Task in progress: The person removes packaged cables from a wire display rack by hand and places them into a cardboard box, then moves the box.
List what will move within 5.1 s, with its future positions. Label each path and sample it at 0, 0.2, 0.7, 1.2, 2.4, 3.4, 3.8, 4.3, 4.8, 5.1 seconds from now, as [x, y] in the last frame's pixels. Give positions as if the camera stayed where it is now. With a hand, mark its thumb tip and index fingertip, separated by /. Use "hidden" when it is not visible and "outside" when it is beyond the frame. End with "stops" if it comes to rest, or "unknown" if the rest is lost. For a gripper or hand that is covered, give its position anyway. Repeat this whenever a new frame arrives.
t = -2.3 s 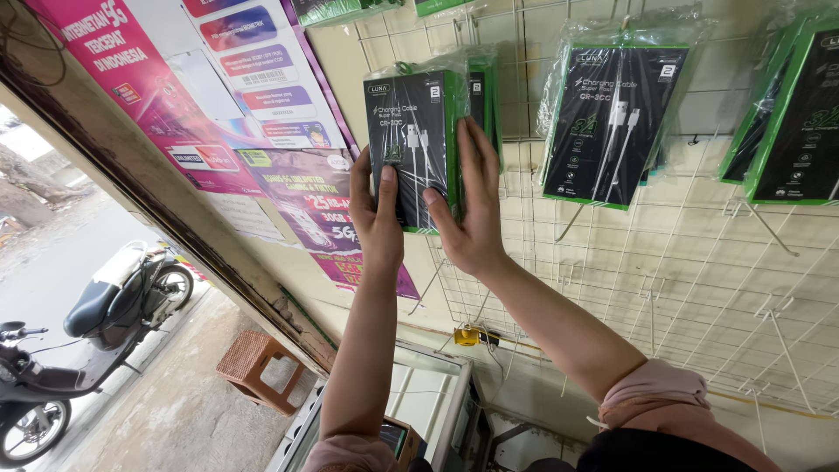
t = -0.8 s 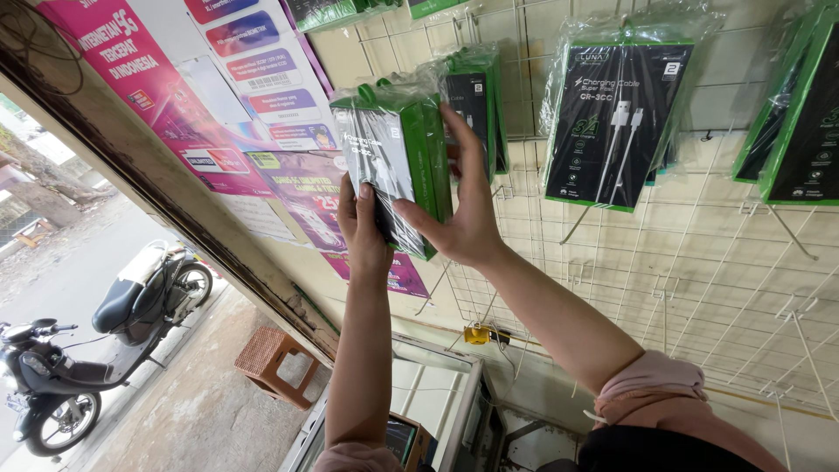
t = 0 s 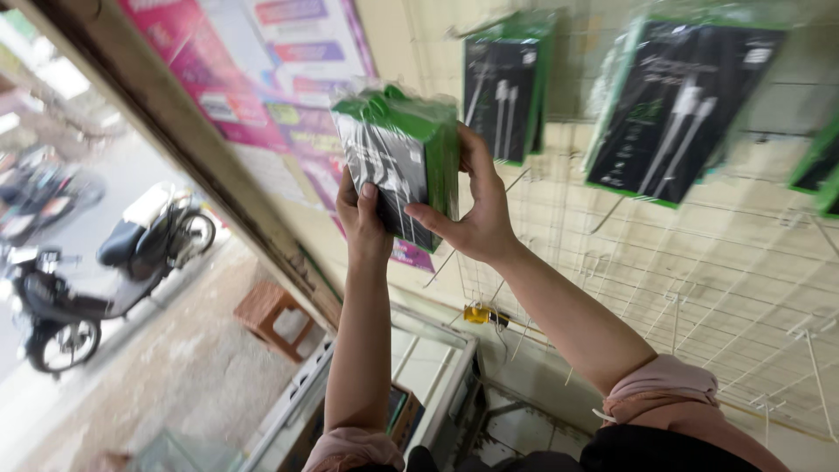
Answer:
thick stack of green-black cable packs: [400, 167] [369, 183] [279, 352] [283, 441] [339, 448] hidden hidden hidden hidden hidden
stack of green-black cable packs: [503, 94] [503, 94] [503, 94] [503, 94] [503, 94] [503, 94] [512, 118] [503, 137] [468, 167] [460, 178]
left hand: [367, 183]/[366, 153] [346, 203]/[340, 177] [277, 374]/[236, 350] [290, 451]/[258, 437] [319, 459]/[302, 443] [446, 202]/[429, 167] [486, 139]/[475, 111] [471, 152]/[464, 126] [450, 149]/[430, 111] [436, 147]/[423, 96]
right hand: [409, 210]/[448, 123] [391, 242]/[415, 162] [306, 379]/[287, 335] [291, 448]/[260, 434] [328, 449]/[309, 432] [489, 204]/[522, 161] [515, 151]/[569, 113] [508, 164]/[551, 122] [486, 188]/[529, 137] [482, 195]/[524, 142]

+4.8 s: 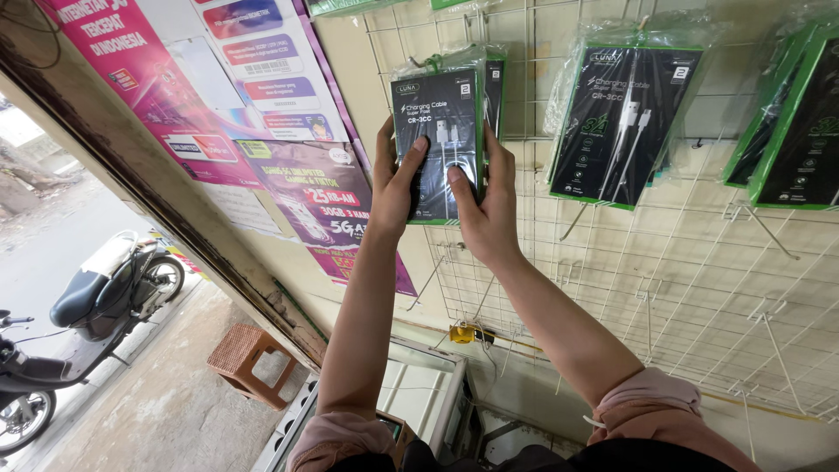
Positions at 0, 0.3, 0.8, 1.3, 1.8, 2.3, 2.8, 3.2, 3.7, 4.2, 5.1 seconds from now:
stack of green-black cable packs: [437, 144] [431, 150] [428, 152] [427, 155] [420, 158] [423, 162] [428, 162] [414, 155] [400, 202] [294, 326] outside
left hand: [420, 140]/[401, 110] [409, 138]/[393, 97] [404, 132]/[414, 116] [398, 133]/[409, 116] [392, 137]/[403, 116] [396, 144]/[404, 122] [402, 148]/[404, 120] [382, 137]/[390, 112] [371, 189]/[370, 160] [291, 334]/[257, 309] outside
right hand: [454, 170]/[486, 125] [452, 175]/[482, 129] [451, 177]/[476, 129] [437, 147]/[478, 82] [456, 138]/[477, 78] [487, 77]/[440, 57] [491, 69]/[447, 49] [482, 72]/[444, 56] [408, 184]/[412, 130] [322, 332]/[312, 291] outside

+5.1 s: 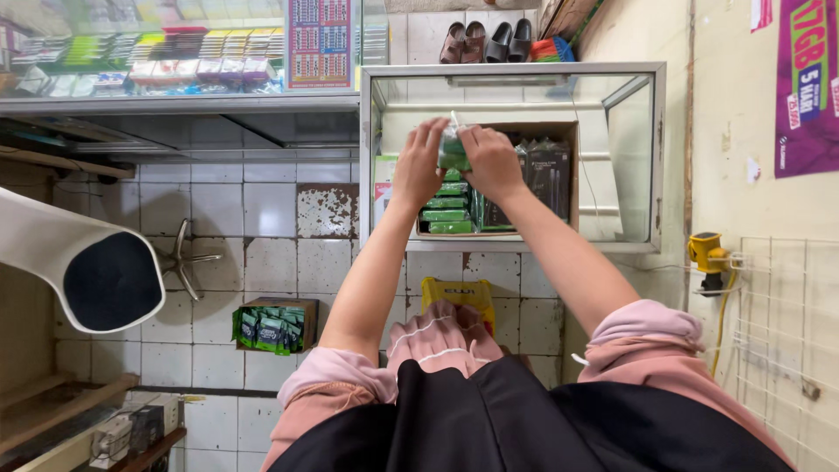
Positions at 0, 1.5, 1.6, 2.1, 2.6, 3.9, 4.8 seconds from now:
stack of green-black cable packs: [452, 149] [473, 167] [479, 172] [422, 198] stops
left hand: [443, 167]/[443, 121] [462, 169]/[459, 135] [469, 169]/[464, 135] [626, 198]/[647, 145] unknown
right hand: [464, 170]/[460, 133] [468, 166]/[474, 128] [474, 167]/[482, 130] [639, 207]/[671, 152] unknown

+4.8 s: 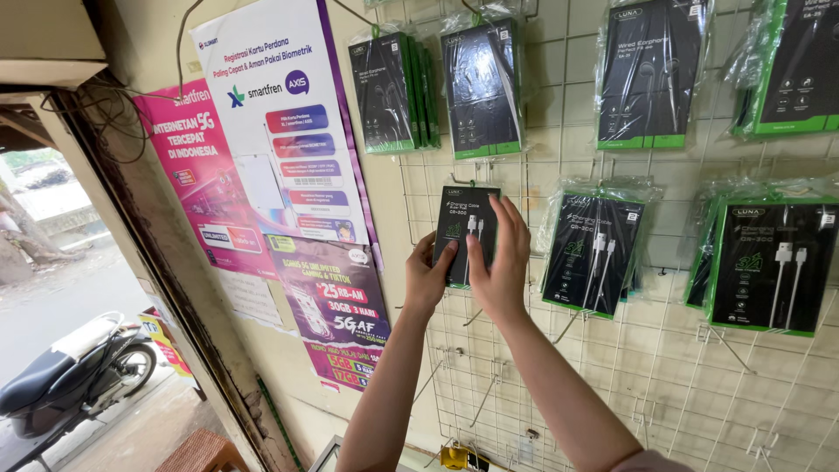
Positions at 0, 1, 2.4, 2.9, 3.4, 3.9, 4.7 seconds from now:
single black charging cable pack: [468, 236] [449, 248] [451, 255] [452, 268] [406, 326] outside outside
left hand: [452, 243]/[445, 231] [435, 256]/[423, 238] [432, 267]/[418, 250] [433, 278]/[420, 257] [389, 342]/[372, 319] outside outside
right hand: [469, 235]/[494, 200] [450, 183]/[459, 158] [481, 189]/[456, 187] [464, 204]/[459, 188] [453, 300]/[425, 299] outside/[298, 470] outside

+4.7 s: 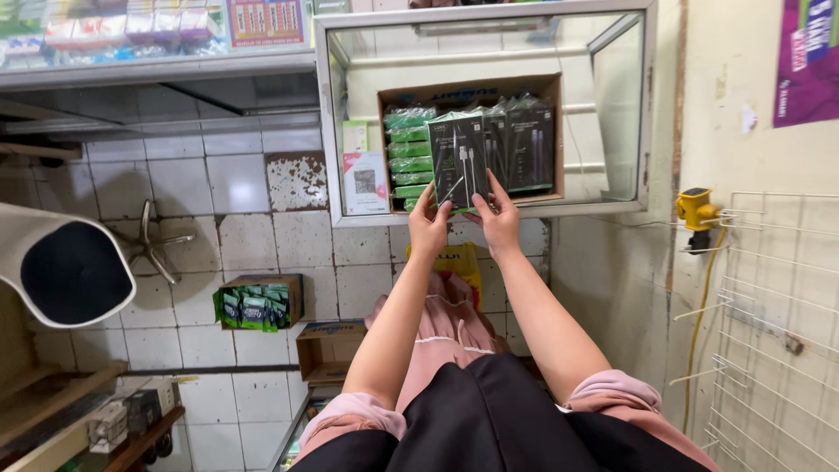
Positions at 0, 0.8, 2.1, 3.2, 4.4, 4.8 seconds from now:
right hand: [476, 197]/[488, 169] [470, 209]/[481, 193] unknown

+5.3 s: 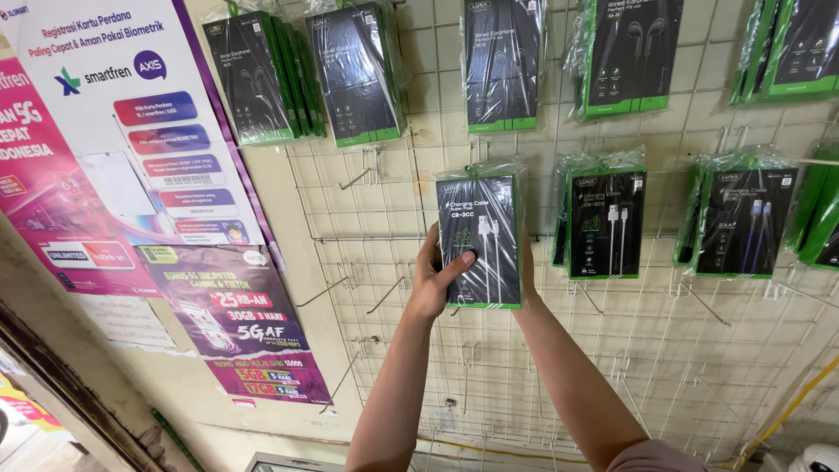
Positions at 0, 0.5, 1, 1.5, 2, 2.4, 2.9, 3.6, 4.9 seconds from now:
bundle of plastic-wrapped charging cable packs: [478, 241] [474, 239] [475, 241] [473, 255] [351, 344] [196, 469] outside outside outside
left hand: [472, 254]/[460, 219] [468, 255]/[451, 213] [468, 258]/[448, 212] [466, 274]/[443, 219] [362, 369]/[331, 311] outside/[177, 465] outside outside outside
right hand: [504, 227]/[493, 211] [539, 221]/[515, 201] [523, 224]/[488, 212] [523, 231]/[484, 224] [382, 389]/[374, 321] outside/[229, 435] outside outside outside

